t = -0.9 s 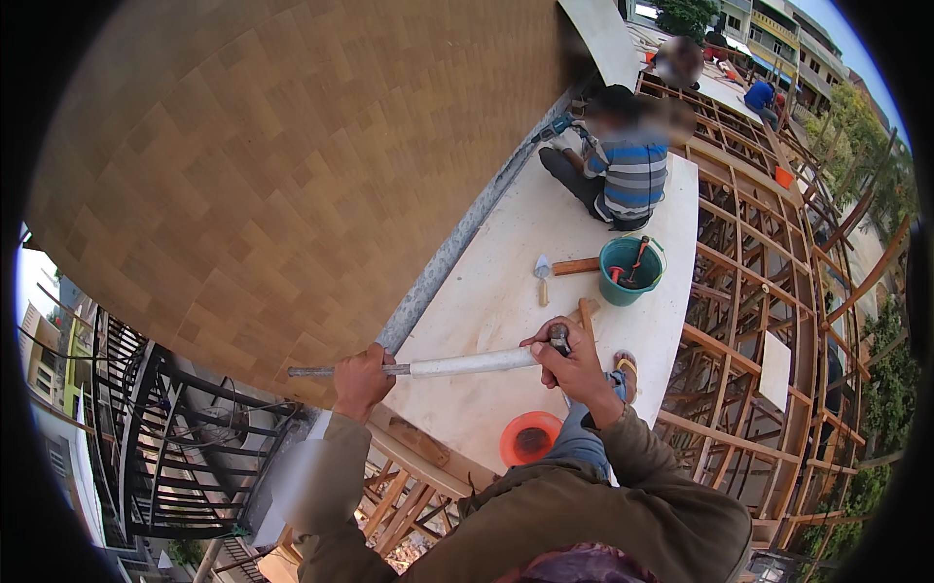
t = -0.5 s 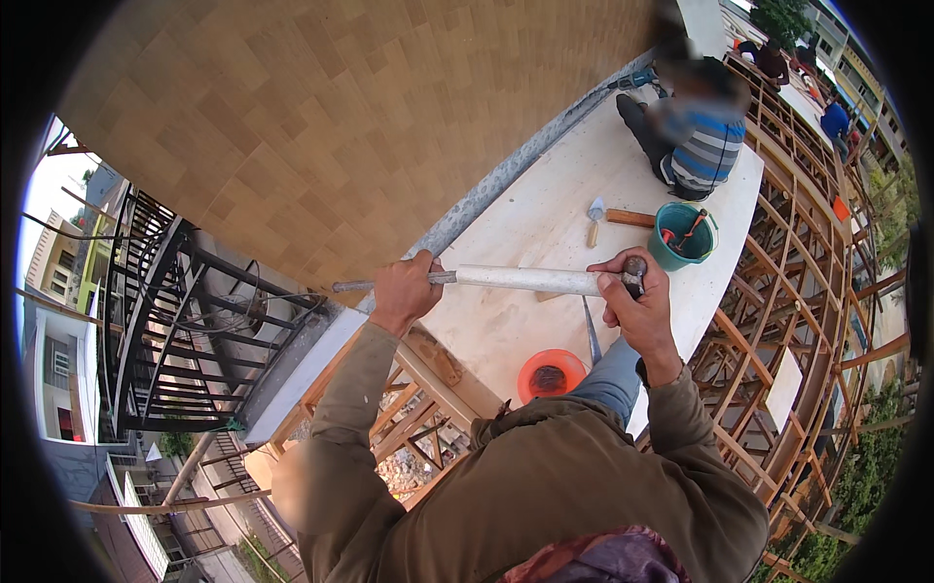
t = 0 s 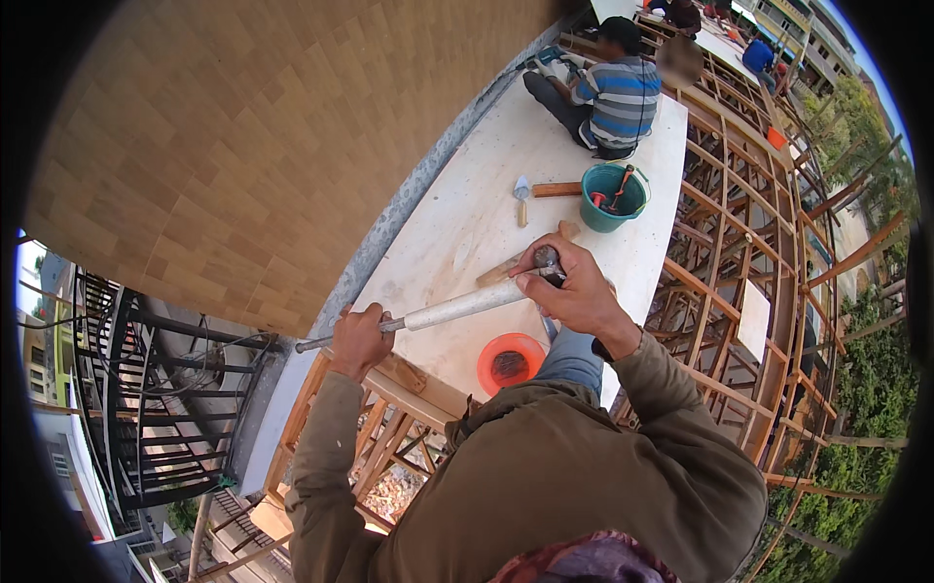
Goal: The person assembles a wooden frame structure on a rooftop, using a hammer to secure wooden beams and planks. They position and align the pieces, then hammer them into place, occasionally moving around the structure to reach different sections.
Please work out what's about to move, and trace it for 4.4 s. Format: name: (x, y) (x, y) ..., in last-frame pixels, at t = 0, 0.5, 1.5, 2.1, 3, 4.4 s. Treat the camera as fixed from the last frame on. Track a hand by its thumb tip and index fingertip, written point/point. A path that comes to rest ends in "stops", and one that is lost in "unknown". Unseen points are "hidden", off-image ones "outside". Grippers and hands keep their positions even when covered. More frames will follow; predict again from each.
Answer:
hammer with white handle: (482, 300) (515, 288) (572, 298) (628, 322) (634, 331) (565, 318)
long metal chisel: (350, 335) (402, 321) (435, 362) (489, 305) (518, 241) (510, 261)
left hand: (386, 315)/(377, 319) (395, 318)/(386, 325) (385, 350)/(393, 350) (453, 312)/(455, 319) (506, 258)/(493, 257) (487, 318)/(467, 317)
right hand: (519, 274)/(524, 268) (563, 268)/(567, 267) (599, 310)/(601, 311) (629, 355)/(633, 347) (630, 359)/(632, 350) (557, 324)/(561, 320)

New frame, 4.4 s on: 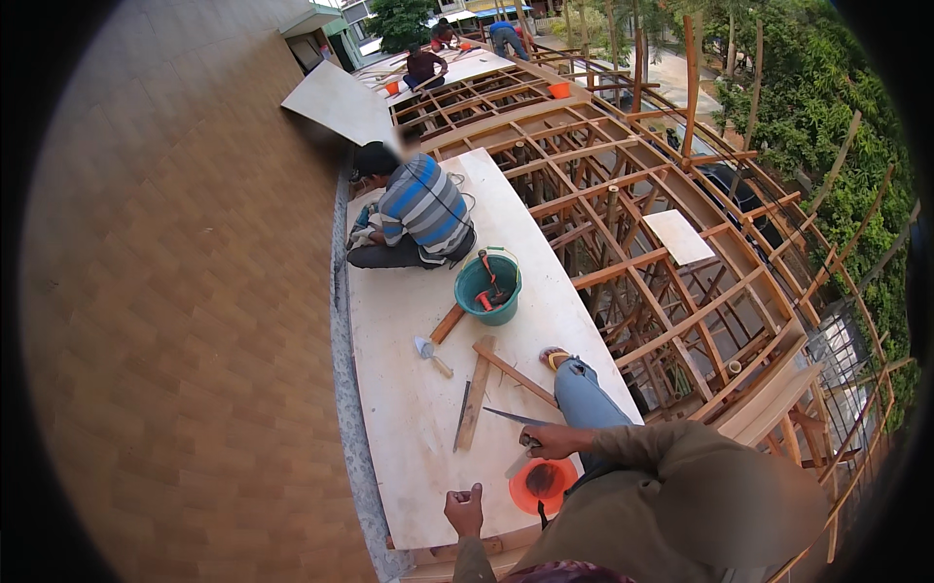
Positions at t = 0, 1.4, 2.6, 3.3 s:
hammer with white handle: (531, 442) (536, 471) (534, 463) (538, 448)
left hand: (480, 488)/(466, 499) (531, 510)/(508, 522) (532, 515)/(519, 529) (527, 517)/(517, 532)

